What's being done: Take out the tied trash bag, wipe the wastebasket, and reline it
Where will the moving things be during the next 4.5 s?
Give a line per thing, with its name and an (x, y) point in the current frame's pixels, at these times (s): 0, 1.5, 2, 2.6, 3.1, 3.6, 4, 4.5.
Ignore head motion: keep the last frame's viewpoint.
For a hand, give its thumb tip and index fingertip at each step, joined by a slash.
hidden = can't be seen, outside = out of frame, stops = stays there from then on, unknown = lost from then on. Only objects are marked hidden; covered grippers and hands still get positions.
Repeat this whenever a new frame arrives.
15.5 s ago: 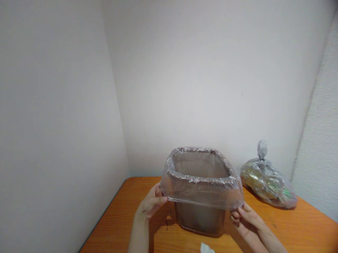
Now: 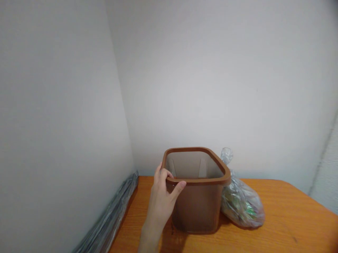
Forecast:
brown translucent wastebasket: (196, 191) (194, 191) (194, 192) (195, 189) (195, 189) (197, 190) (204, 195) (204, 195)
filled translucent trash bag: (241, 202) (241, 202) (248, 171) (257, 129) (183, 165) (190, 177) (200, 184) (199, 188)
left hand: (181, 180)/(173, 181) (180, 179)/(173, 180) (181, 180)/(173, 180) (183, 180)/(176, 180) (183, 181)/(176, 180) (182, 180)/(177, 180) (193, 157)/(190, 155) (186, 157)/(186, 160)

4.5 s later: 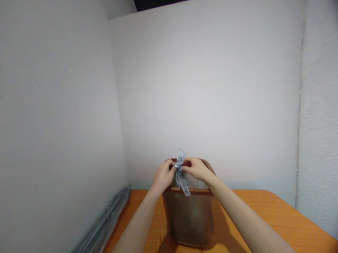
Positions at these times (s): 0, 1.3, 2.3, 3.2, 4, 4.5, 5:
filled translucent trash bag: (186, 197) (187, 196) (185, 190) (186, 190) (184, 182) (184, 179) (187, 180)
left hand: (175, 167)/(175, 170) (175, 165)/(176, 168) (164, 156)/(165, 161) (162, 189)/(159, 193) (169, 164)/(171, 162) (169, 156)/(171, 159) unknown
right hand: (182, 166)/(182, 166) (186, 177)/(185, 169) (204, 163)/(202, 166) (222, 185)/(217, 189) (199, 169)/(196, 168) (194, 157)/(193, 157) (210, 165)/(205, 163)

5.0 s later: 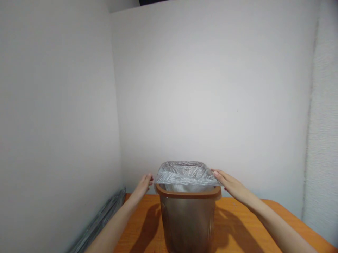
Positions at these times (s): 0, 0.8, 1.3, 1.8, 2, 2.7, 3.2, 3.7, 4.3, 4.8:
filled translucent trash bag: (187, 188) (189, 198) (189, 196) (189, 199) (191, 209) (187, 197) (186, 201) stops
right hand: (214, 173)/(208, 169) (230, 206)/(224, 204) (224, 205)/(221, 204) (234, 190)/(214, 196) (238, 189)/(220, 207) (239, 194)/(237, 204) (241, 193)/(237, 197) (212, 175)/(213, 185) (221, 163)/(223, 166) (232, 195)/(227, 188)

